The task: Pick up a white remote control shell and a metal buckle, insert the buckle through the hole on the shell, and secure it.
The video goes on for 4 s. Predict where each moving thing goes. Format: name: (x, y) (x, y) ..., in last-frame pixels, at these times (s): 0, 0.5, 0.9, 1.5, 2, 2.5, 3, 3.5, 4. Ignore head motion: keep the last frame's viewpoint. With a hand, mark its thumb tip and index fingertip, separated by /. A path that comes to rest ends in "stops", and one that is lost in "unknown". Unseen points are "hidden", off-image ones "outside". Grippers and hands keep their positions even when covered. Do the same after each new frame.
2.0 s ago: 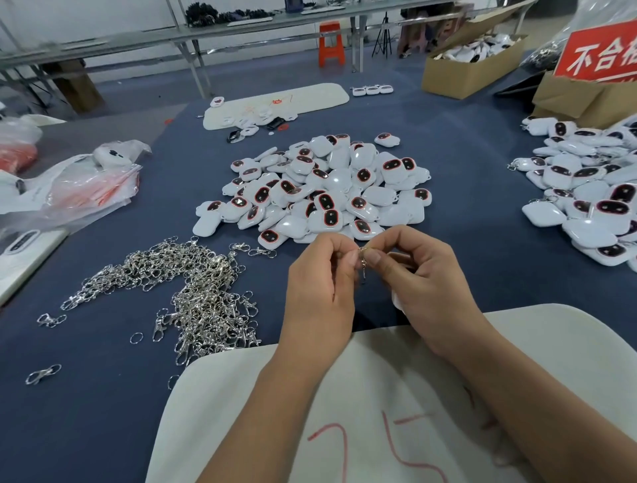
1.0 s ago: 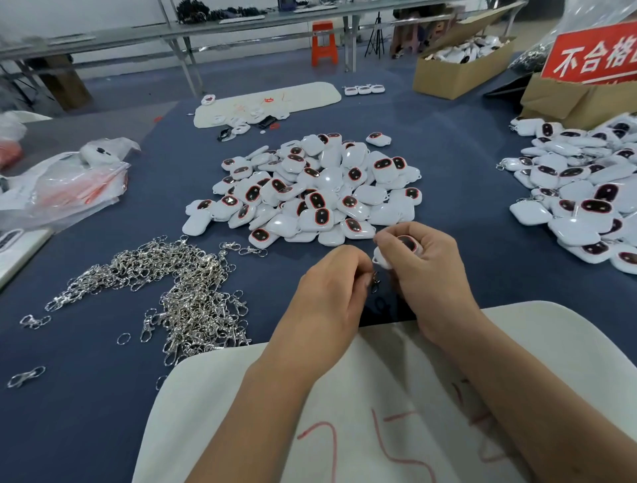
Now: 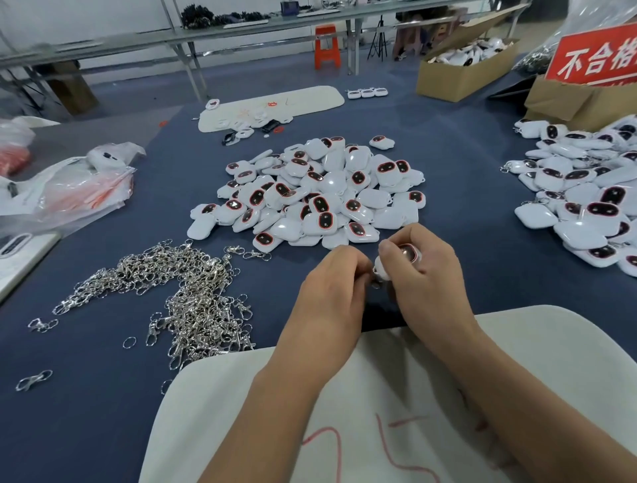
white remote control shell: (396, 260) (390, 262) (387, 257) (387, 251) (378, 247) (372, 245) (369, 248) (368, 251) (375, 243)
metal buckle with key ring: (375, 281) (372, 275) (361, 273) (359, 259) (353, 267) (336, 260) (327, 255) (335, 269) (349, 255)
left hand: (363, 272)/(371, 276) (359, 268)/(367, 266) (350, 268)/(355, 276) (354, 263)/(352, 254) (344, 268)/(354, 270) (340, 265)/(342, 255) (335, 258)/(333, 251) (333, 269)/(346, 267) (327, 272)/(333, 251)
right hand: (386, 244)/(385, 259) (385, 239)/(385, 255) (374, 246)/(374, 250) (375, 236)/(377, 247) (363, 252)/(364, 254) (360, 252)/(357, 241) (359, 253)/(355, 241) (355, 260)/(356, 246) (370, 250)/(360, 235)

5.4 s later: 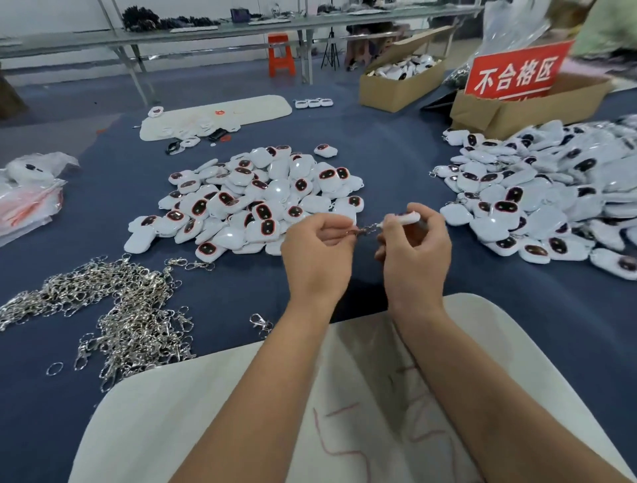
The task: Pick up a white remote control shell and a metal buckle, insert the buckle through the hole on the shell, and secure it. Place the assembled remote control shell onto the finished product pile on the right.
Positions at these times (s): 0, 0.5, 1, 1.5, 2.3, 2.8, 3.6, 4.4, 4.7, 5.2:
white remote control shell: (401, 219) (563, 254) hidden hidden hidden hidden hidden hidden hidden hidden
metal buckle with key ring: (366, 230) (535, 275) stops
white remote control shell: hidden hidden hidden hidden hidden (287, 257) hidden (316, 269) (335, 269) (338, 260)
metal buckle with key ring: (261, 324) (261, 324) (261, 324) (261, 324) (261, 324) (261, 324) (299, 272) (273, 260) (293, 274) (297, 274)
left hand: (350, 239)/(351, 224) (374, 233)/(387, 221) (235, 271)/(248, 247) (247, 280)/(270, 252) (285, 280)/(297, 244) (239, 278)/(262, 262) (301, 278)/(299, 272) (268, 256)/(269, 254) (290, 268)/(295, 267) (291, 263)/(297, 262)
right hand: (392, 217)/(406, 206) (400, 232)/(406, 199) (271, 309)/(278, 303) (291, 292)/(288, 291) (307, 278)/(292, 271) (269, 313)/(264, 289) (309, 262)/(304, 253) (305, 281)/(300, 254) (305, 265)/(301, 263) (307, 258)/(306, 263)

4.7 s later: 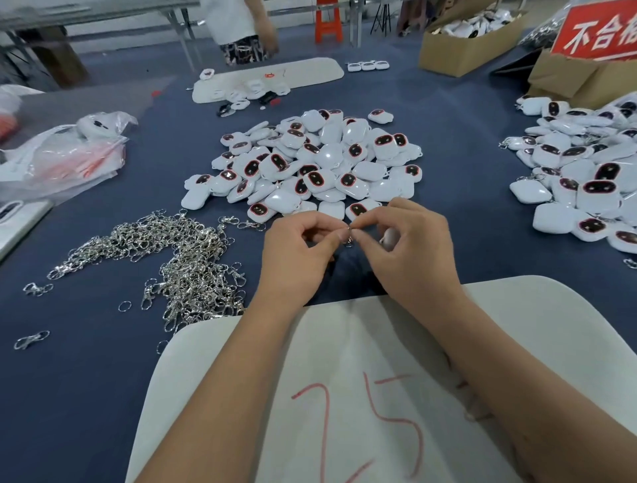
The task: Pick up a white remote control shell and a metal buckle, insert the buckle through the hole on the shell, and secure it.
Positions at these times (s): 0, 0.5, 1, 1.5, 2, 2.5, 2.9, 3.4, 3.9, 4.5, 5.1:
white remote control shell: (390, 237) (395, 228) (392, 231) (398, 227) (398, 228) (402, 226) (399, 225) (394, 218) (399, 228) (392, 232) (399, 229)
metal buckle with key ring: (348, 238) (354, 237) (345, 237) (357, 233) (357, 234) (355, 231) (359, 227) (352, 237) (366, 250) (371, 244) (372, 260)
left hand: (341, 233)/(348, 231) (343, 227)/(351, 227) (339, 219)/(349, 220) (344, 223)/(353, 223) (346, 222)/(354, 225) (343, 218)/(353, 223) (349, 213)/(359, 217) (338, 227)/(346, 234) (349, 243)/(359, 248) (355, 236)/(364, 242) (360, 246)/(373, 252)
right hand: (358, 231)/(354, 228) (362, 224)/(361, 228) (355, 225)/(355, 231) (361, 218)/(359, 224) (361, 223)/(362, 227) (364, 223)/(362, 224) (364, 217)/(361, 219) (379, 217)/(394, 202) (384, 201)/(382, 225) (381, 210)/(384, 235) (392, 201)/(388, 223)

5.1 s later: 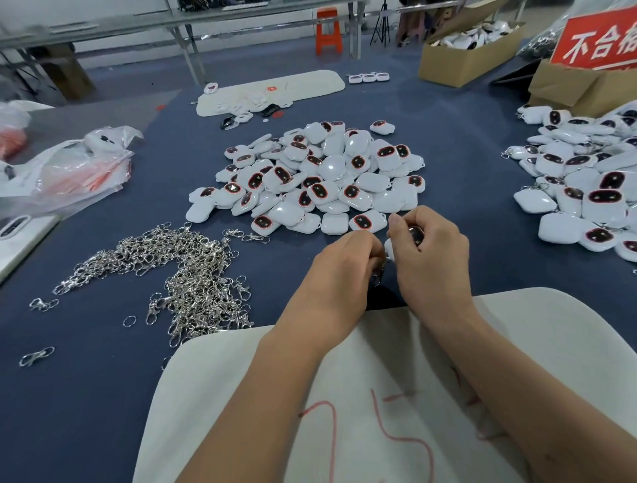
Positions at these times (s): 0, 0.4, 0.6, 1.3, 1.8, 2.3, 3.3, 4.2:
white remote control shell: (404, 241) (403, 240) (399, 241) (399, 236) (391, 240) (394, 227) (377, 221) (379, 227)
metal buckle with key ring: (377, 274) (377, 275) (374, 275) (381, 259) (364, 264) (366, 244) (354, 238) (358, 244)
left hand: (365, 259)/(378, 265) (360, 260)/(375, 263) (357, 261)/(370, 262) (368, 251)/(377, 243) (352, 249)/(361, 257) (364, 241)/(363, 230) (344, 235)/(346, 226) (342, 244)/(354, 244)
right hand: (396, 214)/(393, 236) (396, 215)/(398, 241) (398, 215)/(399, 243) (388, 230)/(380, 230) (375, 231)/(376, 231) (381, 218)/(380, 223) (368, 234)/(363, 214) (364, 234)/(365, 225)

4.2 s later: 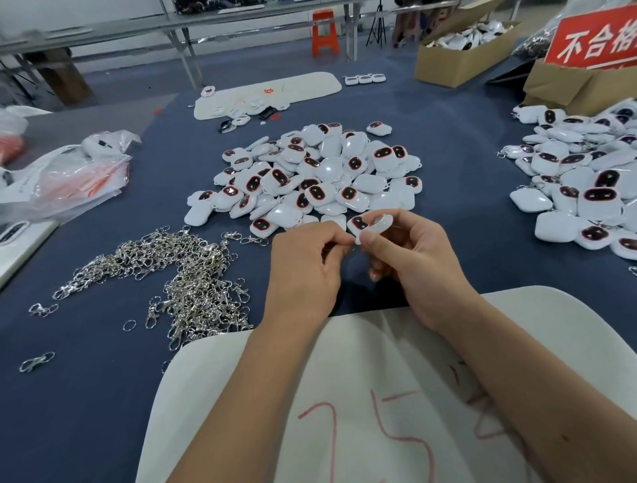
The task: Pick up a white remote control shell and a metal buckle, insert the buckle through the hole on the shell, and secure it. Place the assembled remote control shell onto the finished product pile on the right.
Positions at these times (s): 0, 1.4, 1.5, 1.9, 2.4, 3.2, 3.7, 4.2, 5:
white remote control shell: (376, 228) (370, 228) (372, 225) (374, 219) (377, 221) (426, 206) (531, 184) stops
metal buckle with key ring: (355, 245) (348, 238) (347, 237) (348, 223) (351, 235) (398, 219) hidden hidden hidden
white remote control shell: (359, 224) (359, 224) (359, 224) (359, 224) (359, 224) hidden hidden hidden (371, 243)
left hand: (340, 245)/(352, 245) (339, 246)/(347, 250) (337, 240)/(343, 240) (342, 230)/(350, 229) (339, 236)/(345, 242) (380, 228)/(389, 224) (434, 213)/(445, 204) (301, 245)/(289, 229) (347, 266)/(356, 236)
right hand: (362, 235)/(363, 226) (358, 240)/(357, 222) (362, 236)/(359, 218) (365, 231)/(359, 208) (367, 230)/(360, 216) (417, 205)/(423, 197) (469, 206)/(529, 158) (348, 264)/(344, 220) (365, 255)/(358, 218)

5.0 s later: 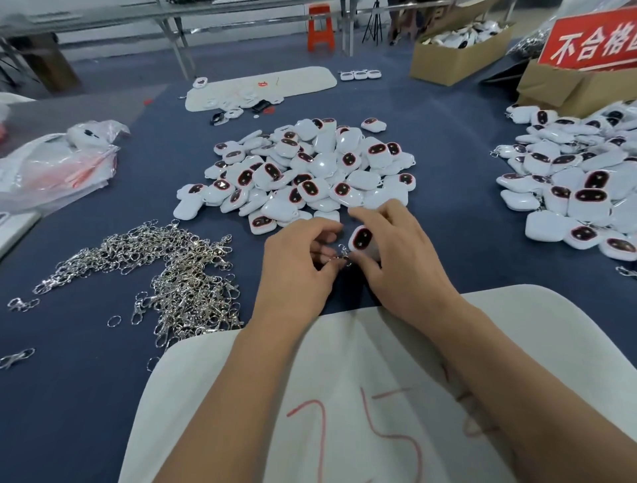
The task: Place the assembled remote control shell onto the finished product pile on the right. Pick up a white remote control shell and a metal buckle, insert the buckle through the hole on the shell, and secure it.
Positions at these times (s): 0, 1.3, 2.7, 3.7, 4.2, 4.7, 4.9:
white remote control shell: (363, 240) (408, 237) (406, 239) stops
small tangle of metal buckles: (342, 253) (346, 250) (355, 249) (357, 247) (364, 245) (360, 246) (359, 247)
left hand: (339, 263)/(349, 232) (338, 240)/(342, 238) (350, 237)/(352, 242) (349, 235)/(354, 240) (352, 235)/(354, 242) (346, 233)/(349, 244) (348, 231)/(349, 242)
right hand: (357, 251)/(351, 215) (365, 231)/(363, 229) (362, 232)/(360, 224) (365, 232)/(361, 234) (367, 234)/(364, 239) (371, 230)/(366, 233) (363, 234)/(359, 233)

